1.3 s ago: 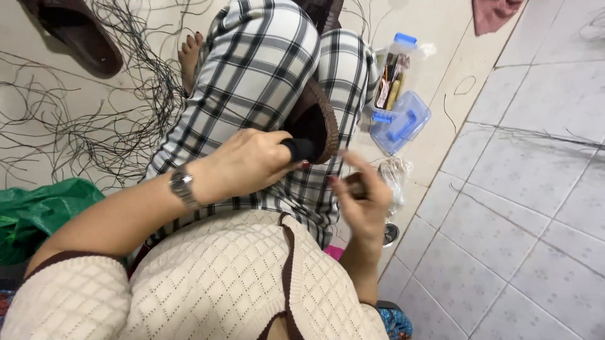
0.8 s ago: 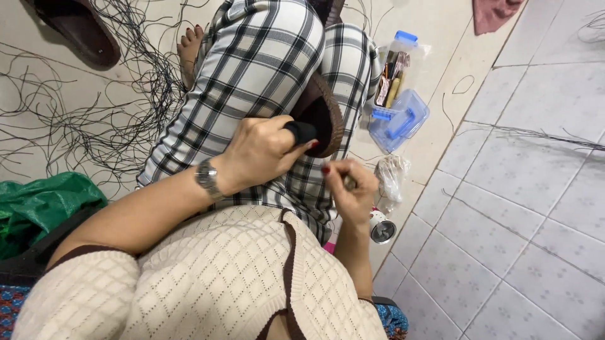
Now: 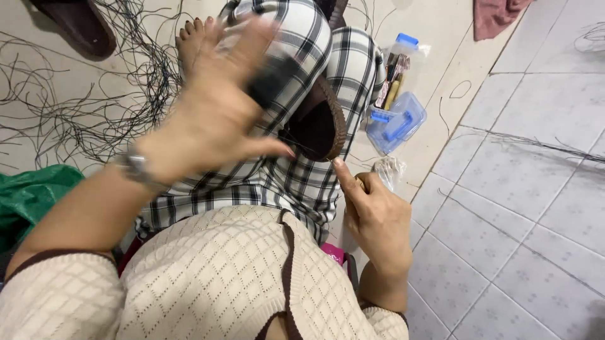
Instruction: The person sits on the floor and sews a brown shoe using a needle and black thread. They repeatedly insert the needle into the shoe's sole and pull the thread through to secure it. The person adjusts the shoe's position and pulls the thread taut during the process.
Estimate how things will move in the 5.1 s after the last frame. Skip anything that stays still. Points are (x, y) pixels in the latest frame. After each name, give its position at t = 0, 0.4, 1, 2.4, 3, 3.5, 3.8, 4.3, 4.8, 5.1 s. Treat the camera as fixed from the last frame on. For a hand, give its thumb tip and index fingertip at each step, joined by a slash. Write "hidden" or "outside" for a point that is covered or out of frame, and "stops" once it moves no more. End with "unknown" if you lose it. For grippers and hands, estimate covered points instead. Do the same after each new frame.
brown shoe with ridged sole: (318, 120) (335, 121) (336, 123) (317, 117) (322, 119) (316, 121) (318, 121) (319, 116) (315, 119) (315, 119)
wooden-handled sewing awl: (360, 182) (366, 182) (354, 180) (355, 203) (364, 198) (527, 269) (361, 189) (348, 180) (362, 193) (355, 176)
black sewing thread: (301, 146) hidden hidden (330, 177) (329, 174) (297, 143) (307, 149) (324, 158) (293, 139) (293, 145)
left hand: (283, 140)/(253, 102) (327, 148)/(334, 131) (322, 146)/(331, 121) (311, 160)/(318, 143) (304, 166)/(302, 163) (86, 9)/(79, 4) (302, 159)/(285, 159) (315, 141)/(282, 151) (120, 17)/(104, 17) (243, 99)/(191, 71)
right hand: (348, 181)/(336, 158) (359, 195)/(351, 155) (344, 171)/(338, 151) (331, 199)/(338, 194) (347, 199)/(341, 193) (543, 253)/(556, 253) (350, 177)/(368, 160) (327, 163)/(326, 171) (349, 199)/(347, 169) (345, 180)/(333, 156)

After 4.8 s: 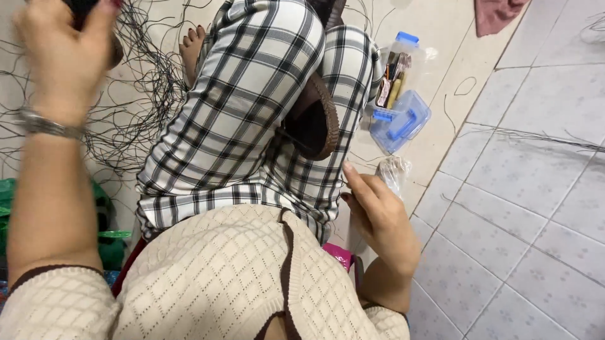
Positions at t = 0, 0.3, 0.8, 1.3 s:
brown shoe with ridged sole: (313, 118) (313, 118) (331, 121) (333, 125)
wooden-handled sewing awl: (360, 189) (352, 173) (366, 181) (362, 179)
left hand: (117, 24)/(102, 24) (240, 99)/(188, 74) (324, 149)/(322, 136) (319, 153)/(320, 138)
right hand: (347, 196)/(343, 166) (343, 177)/(329, 153) (358, 194)/(348, 153) (357, 187)/(345, 159)

